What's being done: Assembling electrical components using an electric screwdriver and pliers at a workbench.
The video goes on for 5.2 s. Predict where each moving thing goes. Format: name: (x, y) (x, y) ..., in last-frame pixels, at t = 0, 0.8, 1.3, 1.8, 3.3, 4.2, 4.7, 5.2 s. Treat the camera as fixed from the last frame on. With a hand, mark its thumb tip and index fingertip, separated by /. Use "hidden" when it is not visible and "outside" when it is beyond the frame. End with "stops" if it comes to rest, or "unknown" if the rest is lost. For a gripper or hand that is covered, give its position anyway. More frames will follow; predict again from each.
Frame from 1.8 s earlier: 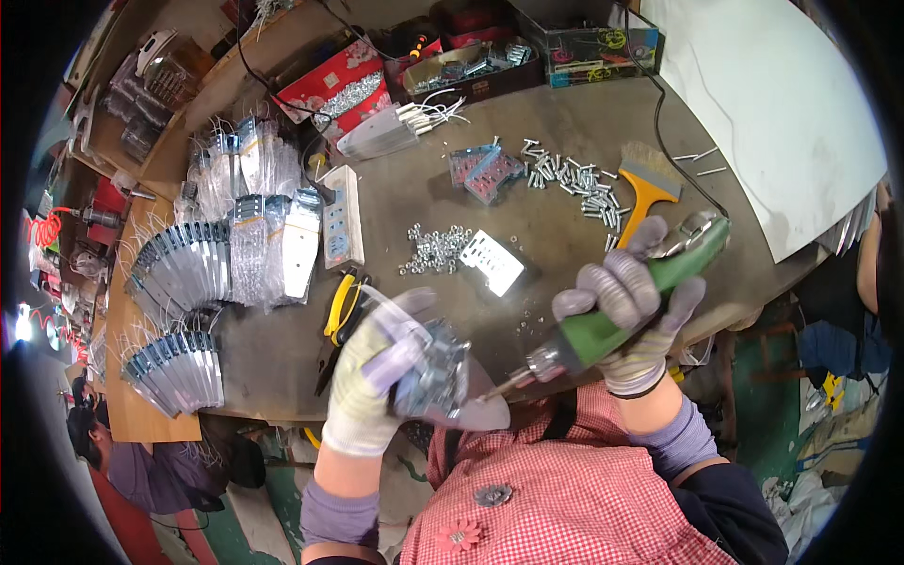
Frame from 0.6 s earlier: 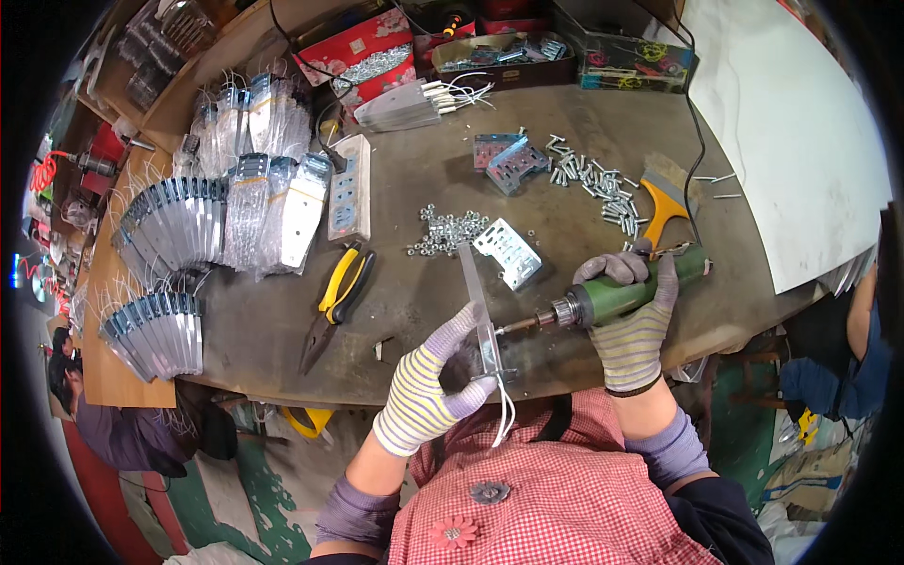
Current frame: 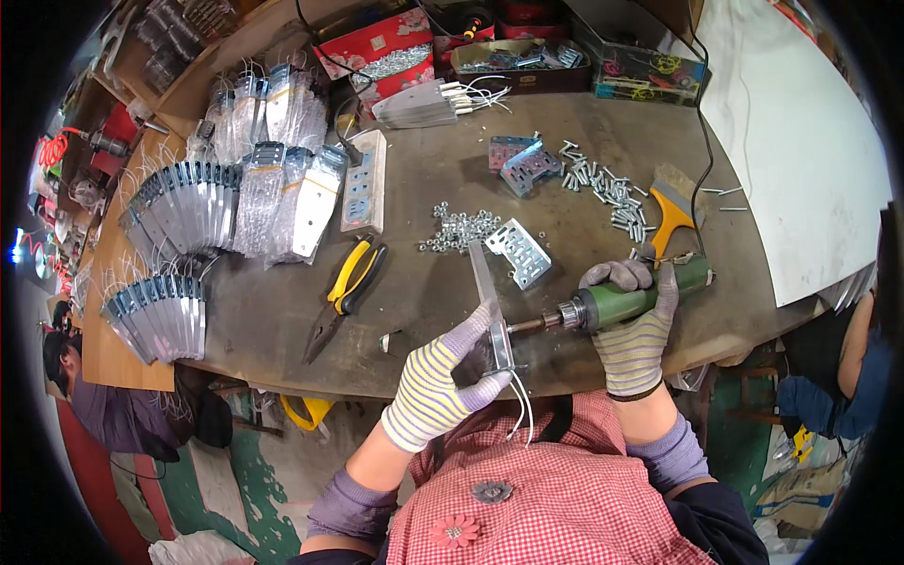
green electric screwdriver: (623, 299) (626, 296) (623, 297) (623, 298) (626, 294) (628, 298) (615, 289) (731, 233)
yellow and black pliers: (345, 294) (345, 294) (345, 294) (345, 294) (405, 296) (417, 291) (369, 259) (357, 284)
wired heating plate with bracket: (492, 314) (487, 317) (487, 317) (490, 318) (512, 308) (518, 346) (484, 314) (349, 325)
left hand: (497, 377)/(486, 304) (433, 269)/(428, 260) (451, 318)/(449, 311) (479, 343)/(470, 332) (483, 286)/(405, 181) (492, 272)/(471, 209) (413, 285)/(411, 247) (326, 318)/(353, 289)
right hand: (673, 264)/(655, 256) (672, 262)/(648, 242) (671, 263)/(649, 251) (670, 263)/(649, 247) (665, 257)/(642, 247) (664, 263)/(649, 263) (659, 251)/(636, 256) (751, 227)/(730, 201)

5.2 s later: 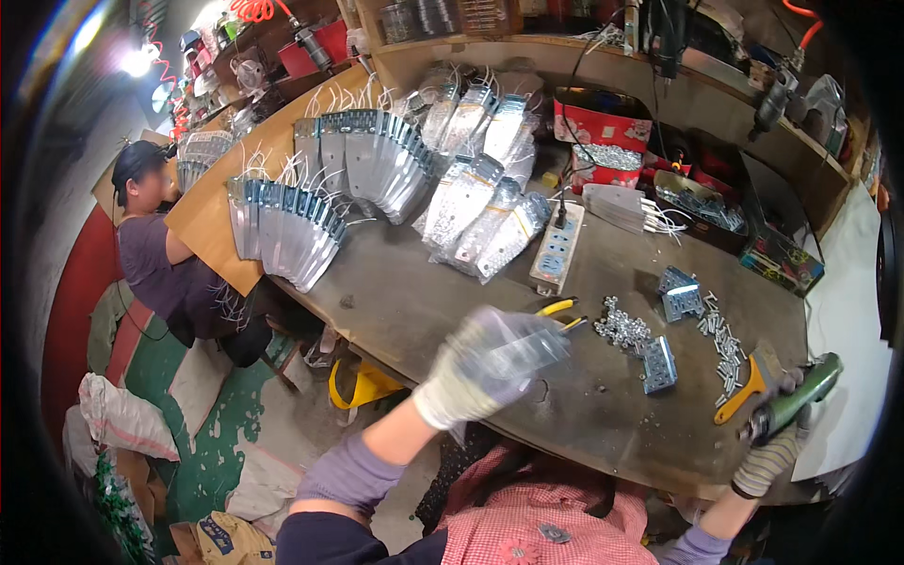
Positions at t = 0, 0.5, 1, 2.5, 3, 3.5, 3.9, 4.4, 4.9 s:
green electric screwdriver: (791, 403) (785, 411) (775, 411) (771, 409) (773, 405) (784, 423) stops
wired heating plate with bracket: (520, 353) (244, 210) (243, 209) (248, 214) stops
wired heating plate: hidden hidden hidden (648, 220) (595, 389) (604, 420) (604, 406) (600, 401) (638, 362)
perforated metal bracket: (658, 364) (658, 364) (658, 364) (658, 364) (658, 364) (658, 364) (658, 364) (656, 361) (648, 408)
left hand: (516, 339)/(538, 328) (276, 205)/(245, 206) (268, 229)/(245, 218) (656, 250)/(634, 204) (580, 363)/(599, 359) (597, 415)/(603, 380) (602, 401)/(613, 377) (595, 394)/(608, 365) (631, 366)/(638, 332)
right hand: (803, 404)/(797, 382) (778, 442)/(802, 402) (768, 441)/(791, 412) (767, 436)/(789, 410) (764, 427)/(786, 414) (625, 459)/(642, 418) (719, 338)/(724, 327) (652, 362)/(673, 350) (627, 426)/(646, 387)

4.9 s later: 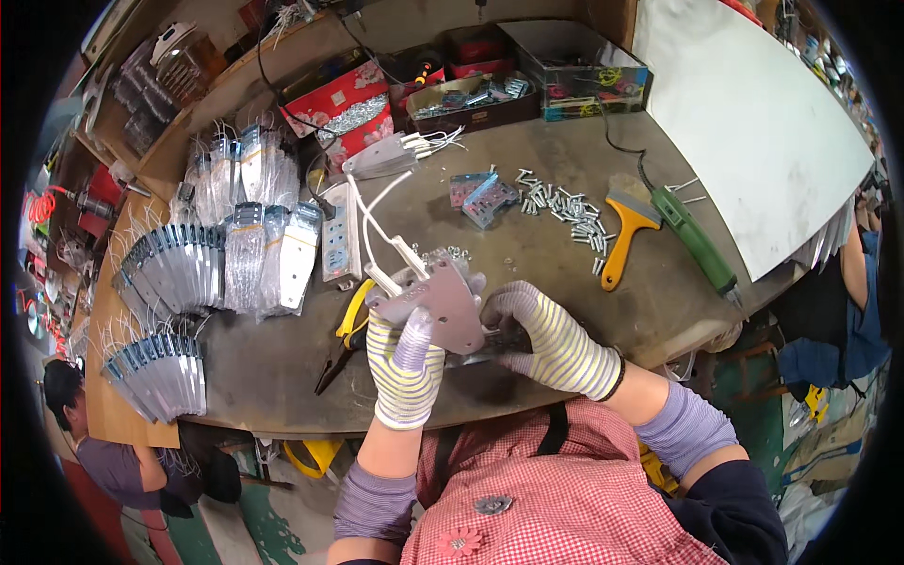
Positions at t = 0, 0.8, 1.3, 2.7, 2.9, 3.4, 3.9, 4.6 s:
wired heating plate: (441, 307) (490, 322) (517, 351) (499, 360) (494, 360) (497, 355) (500, 358) (505, 359)
perforated metal bracket: (494, 339) (492, 299) (531, 289) (489, 299) (482, 299) (478, 292) (483, 295) (493, 298)
small silver screws: hidden hidden hidden (569, 211) (572, 238) (516, 298) (520, 299) (536, 285)
left hand: (427, 320)/(427, 275) (492, 360)/(480, 288) (519, 340)/(530, 322) (468, 325)/(504, 325) (462, 325)/(499, 326) (459, 318)/(495, 317) (466, 319)/(502, 324) (474, 326)/(503, 325)
right hand: (502, 358)/(489, 314) (521, 316)/(530, 249) (560, 285)/(553, 265) (582, 225)/(570, 210) (571, 248)/(564, 234) (525, 308)/(527, 285) (531, 309)/(527, 293) (532, 294)/(548, 269)

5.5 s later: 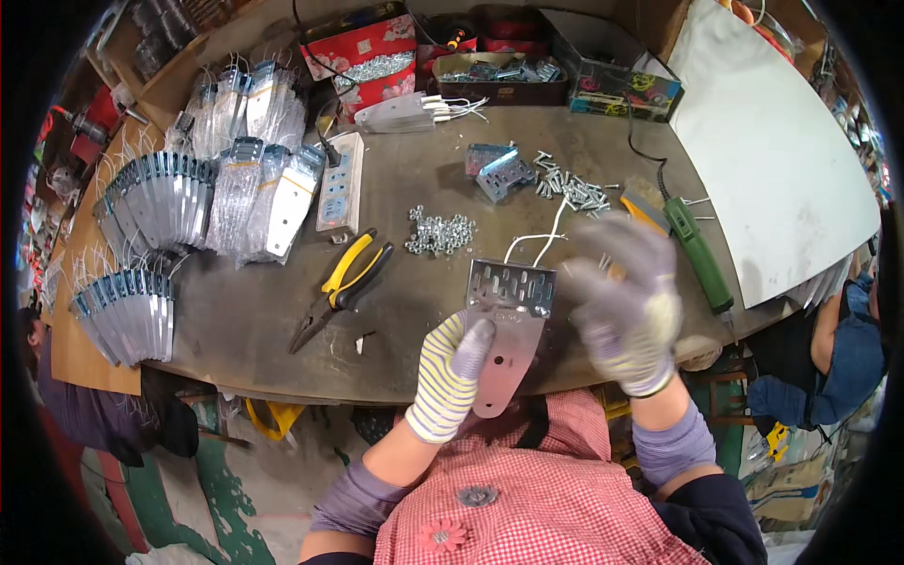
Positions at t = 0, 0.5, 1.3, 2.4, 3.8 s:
green electric screwdriver: (699, 258) (703, 252) (622, 298) stops
yellow and black pliers: (338, 287) (338, 287) (338, 287) (338, 287) (460, 240)
left hand: (488, 317)/(510, 322) (485, 333)/(464, 341) (516, 331)/(480, 357) (479, 326)/(476, 316) (511, 255)/(448, 147)
right hand: (573, 297)/(566, 269) (703, 272)/(712, 246) (665, 270)/(652, 257) (669, 271)/(654, 247) (657, 267)/(644, 244)

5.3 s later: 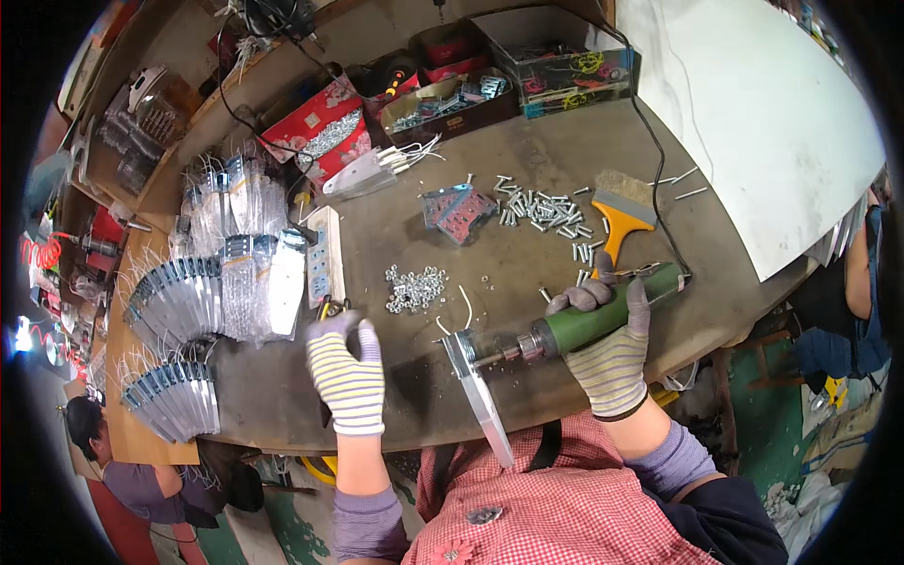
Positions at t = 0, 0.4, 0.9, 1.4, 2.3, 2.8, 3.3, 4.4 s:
green electric screwdriver: (593, 318) (595, 345) (624, 316) (626, 319) (626, 321) (622, 320) (623, 319) (616, 320)
yellow and black pliers: (329, 318) (335, 352) (335, 352) (335, 352) (335, 352) (335, 352) (335, 352) (316, 358)
wired heating plate: (480, 400) (467, 413) (482, 349) stops
perforated metal bracket: (460, 353) (459, 383) (485, 391) (499, 391) (503, 392) (502, 388) (505, 390) (497, 395)
small silver nut: hidden hidden hidden (454, 341) (470, 348) (487, 366) (490, 368) hidden
left hand: (367, 322)/(349, 314) (437, 360)/(446, 328) (482, 417)/(452, 336) (489, 415)/(473, 338) (461, 353)/(461, 340) (483, 373)/(475, 363) (485, 375)/(476, 365) (312, 358)/(310, 316)
right hand: (641, 280)/(605, 257) (648, 343)/(593, 289) (673, 283)/(653, 264) (674, 286)/(658, 270) (667, 287)/(652, 257) (665, 283)/(654, 268) (663, 284)/(650, 258) (660, 282)/(642, 261)

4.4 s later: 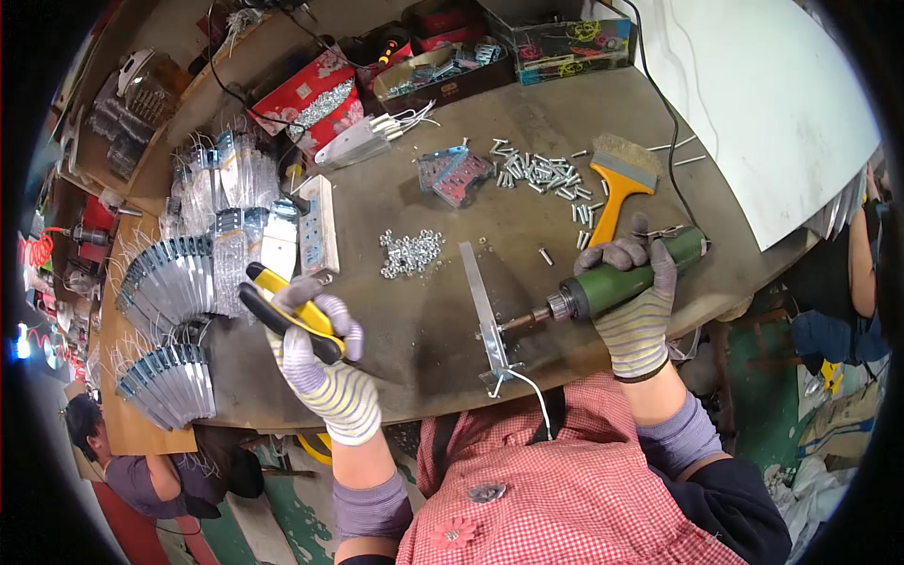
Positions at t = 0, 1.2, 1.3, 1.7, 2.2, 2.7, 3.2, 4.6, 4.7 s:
green electric screwdriver: (617, 282) (622, 285) (621, 285) (617, 283) (627, 269) (724, 196) (701, 193) hidden hidden
yellow and black pliers: (304, 325) (401, 294) (399, 294) (337, 292) (341, 327) stops
wired heating plate: (483, 312) (494, 320) (491, 321) (471, 311) (524, 318) (225, 373) (148, 402) hidden hidden
perforated metal bracket: (496, 360) (500, 362) (499, 363) (481, 359) (531, 341) (195, 357) (133, 389) hidden hidden
left hand: (300, 326)/(298, 283) (474, 276)/(456, 221) (468, 280)/(449, 229) (353, 308)/(334, 287) (509, 292)/(516, 247) (199, 394)/(203, 368) (164, 408)/(146, 411) (375, 176)/(351, 138) (375, 178)/(349, 144)
right hand: (661, 243)/(642, 222) (664, 243)/(654, 245) (662, 242)/(649, 241) (681, 248)/(638, 232) (671, 233)/(646, 228) (722, 201)/(720, 174) (716, 238)/(720, 195) (474, 80)/(464, 57) (463, 84)/(467, 70)

